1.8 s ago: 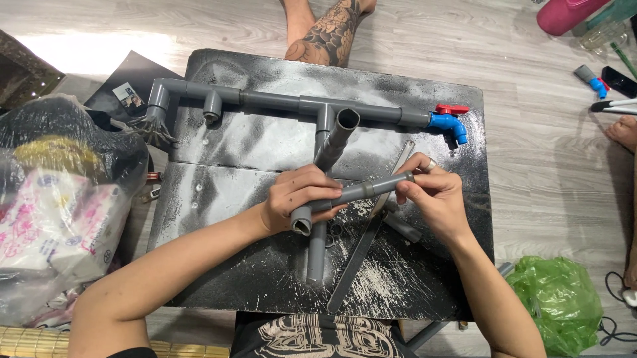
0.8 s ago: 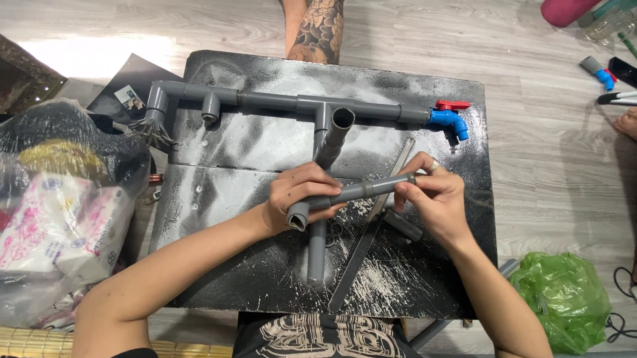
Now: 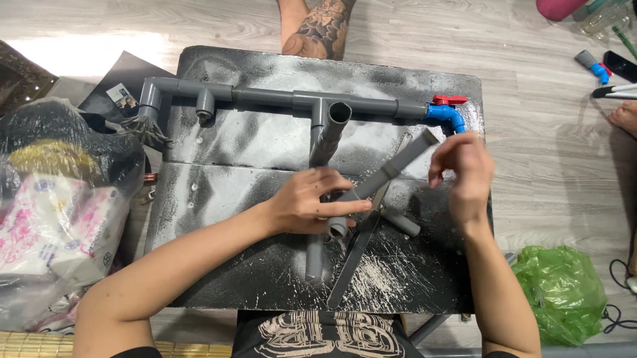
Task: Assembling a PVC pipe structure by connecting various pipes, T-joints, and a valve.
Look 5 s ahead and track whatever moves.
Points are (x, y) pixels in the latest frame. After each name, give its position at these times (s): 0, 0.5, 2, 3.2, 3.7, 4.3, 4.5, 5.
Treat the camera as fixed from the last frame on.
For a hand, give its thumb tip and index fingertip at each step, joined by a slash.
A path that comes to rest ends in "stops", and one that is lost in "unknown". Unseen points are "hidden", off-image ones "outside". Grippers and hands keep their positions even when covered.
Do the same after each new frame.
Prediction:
grey PVC pipe with T-joint: (348, 202) (344, 195) (314, 213) (323, 212) (324, 193) (323, 194) (323, 194) (324, 205)
short grey PVC pipe with angled end: (412, 152) (417, 156) (392, 184) (380, 207) (415, 170) (408, 205) (403, 204) (403, 198)
left hand: (353, 225)/(369, 209) (337, 210)/(367, 200) (342, 217)/(326, 194) (346, 218)/(353, 195) (344, 199)/(343, 178) (343, 197)/(339, 178) (341, 198)/(339, 179) (342, 210)/(345, 190)
right hand: (468, 145)/(445, 152) (398, 176)/(427, 124) (401, 186)/(399, 166) (363, 215)/(370, 199) (426, 173)/(442, 131) (390, 235)/(399, 206) (392, 214)/(393, 198) (393, 207)/(389, 186)

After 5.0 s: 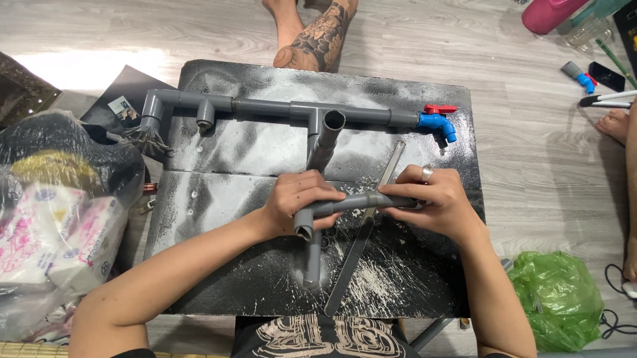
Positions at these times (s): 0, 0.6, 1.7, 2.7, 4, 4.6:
grey PVC pipe with T-joint: (320, 209) (319, 209) (310, 223) (321, 232) (319, 235) (316, 241)
short grey PVC pipe with angled end: (396, 201) (394, 199) (365, 207) (372, 190) (360, 206) (358, 212)
left hand: (338, 213)/(341, 194) (340, 212)/(332, 193) (338, 218)/(340, 206) (336, 224)/(345, 207) (337, 231)/(343, 216) (338, 231)/(343, 222)
right hand: (387, 209)/(382, 189) (390, 200)/(387, 189) (367, 218)/(359, 195) (385, 196)/(377, 176) (364, 215)/(358, 194) (360, 220)/(351, 201)

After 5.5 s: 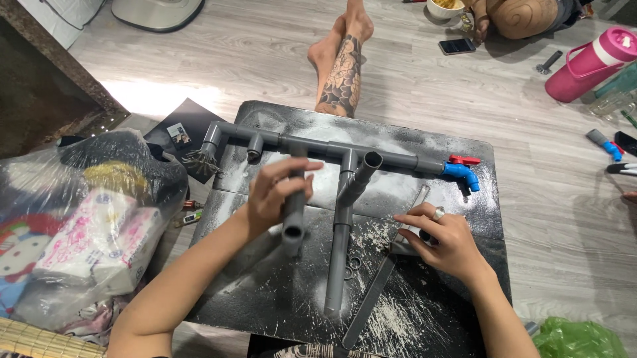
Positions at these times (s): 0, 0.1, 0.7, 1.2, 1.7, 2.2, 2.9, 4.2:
grey PVC pipe with T-joint: (295, 211) (298, 196) (300, 212) (302, 204) (266, 215) (230, 225) (240, 216) hidden
short grey PVC pipe with angled end: (425, 236) (423, 236) (407, 238) hidden hidden hidden hidden hidden
left hand: (317, 188)/(310, 185) (315, 175)/(313, 167) (310, 183)/(315, 181) (313, 189)/(312, 169) (300, 190)/(291, 177) (261, 171)/(243, 152) (263, 160)/(243, 135) (257, 162)/(248, 147)
right hand: (401, 234)/(394, 216) (399, 235)/(393, 219) (391, 242)/(382, 224) (373, 259)/(361, 244) (375, 260)/(363, 246) (354, 290)/(342, 276) (348, 300)/(326, 281) (353, 301)/(333, 281)

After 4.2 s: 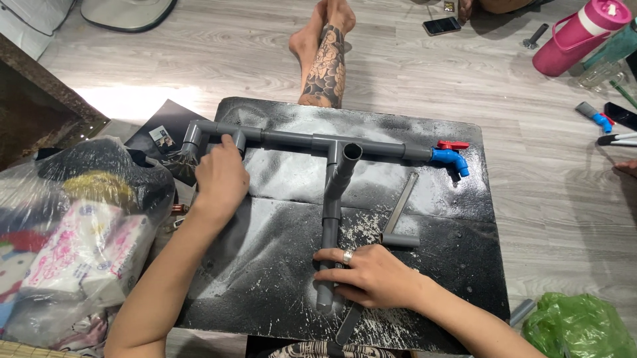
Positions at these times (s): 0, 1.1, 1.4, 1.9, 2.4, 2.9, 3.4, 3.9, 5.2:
left hand: (238, 163)/(227, 149) (237, 156)/(226, 139) (235, 151)/(228, 148) (236, 151)/(230, 149) (251, 157)/(230, 152) (247, 203)/(204, 157) (229, 188)/(214, 185) (233, 184)/(220, 181) (236, 185)/(214, 164)
right hand: (341, 296)/(320, 278) (339, 297)/(318, 278) (339, 296)/(316, 278) (338, 295)/(315, 277) (334, 309)/(319, 281) (262, 213)/(266, 202) (230, 132)/(239, 123) (225, 140)/(238, 127) (242, 209)/(244, 187)

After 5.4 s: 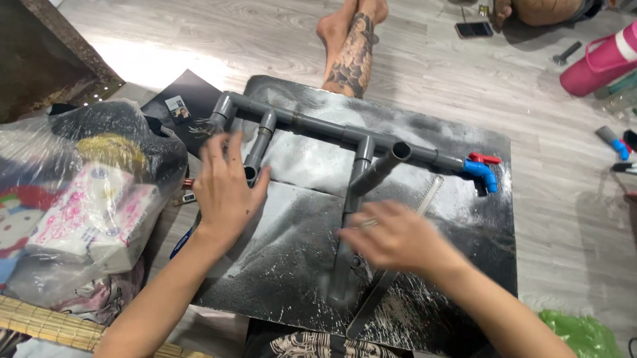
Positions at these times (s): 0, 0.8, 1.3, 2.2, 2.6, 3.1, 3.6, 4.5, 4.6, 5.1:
short grey PVC pipe with angled end: hidden hidden hidden (383, 224) (383, 222) (379, 227) (373, 234) (376, 219) (382, 217) (395, 210)
short grey PVC pipe: hidden hidden (360, 229) (342, 224) (341, 226) (342, 228) (337, 230) (336, 216) (341, 214) (340, 204)
left hand: (265, 166)/(238, 135) (403, 241)/(416, 224) (366, 240)/(371, 224) (358, 237)/(364, 217) (358, 238)/(364, 218) (358, 242)/(366, 218) (357, 242)/(359, 228) (357, 232)/(357, 207) (356, 231)/(356, 205) (345, 217)/(350, 196)
right hand: (359, 227)/(344, 225) (452, 199)/(452, 179) (429, 220)/(417, 210) (399, 232)/(394, 220) (399, 231)/(396, 218) (394, 237)/(390, 224) (384, 246)/(381, 232) (394, 231)/(391, 219) (397, 228)/(395, 217) (412, 222)/(411, 212)

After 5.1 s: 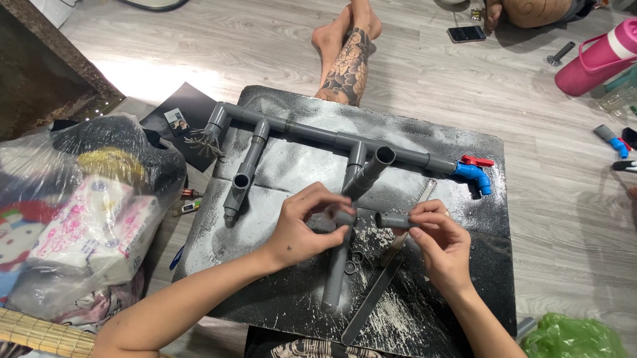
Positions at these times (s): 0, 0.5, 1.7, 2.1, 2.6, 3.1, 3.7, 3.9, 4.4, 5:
short grey PVC pipe with angled end: (395, 221) (379, 232) (373, 240) (375, 242) (377, 231) (381, 231) (380, 237) (381, 239) (381, 233) (246, 149)
short grey PVC pipe: (340, 216) (348, 226) (346, 238) (343, 237) (342, 228) (345, 228) (345, 236) (345, 237) (345, 217) (253, 127)
left hand: (345, 229)/(350, 207) (350, 238)/(364, 211) (356, 251)/(364, 229) (358, 251)/(360, 236) (358, 241)/(358, 221) (354, 239)/(359, 224) (357, 248)/(361, 233) (355, 249)/(359, 233) (355, 234)/(356, 207) (252, 151)/(246, 121)
right hand: (413, 232)/(412, 223) (389, 246)/(394, 238) (378, 253)/(381, 239) (374, 255)/(375, 237) (380, 245)/(380, 230) (390, 244)/(390, 231) (388, 250)/(389, 237) (388, 250)/(389, 237) (380, 247)/(385, 224) (384, 242)/(386, 222)

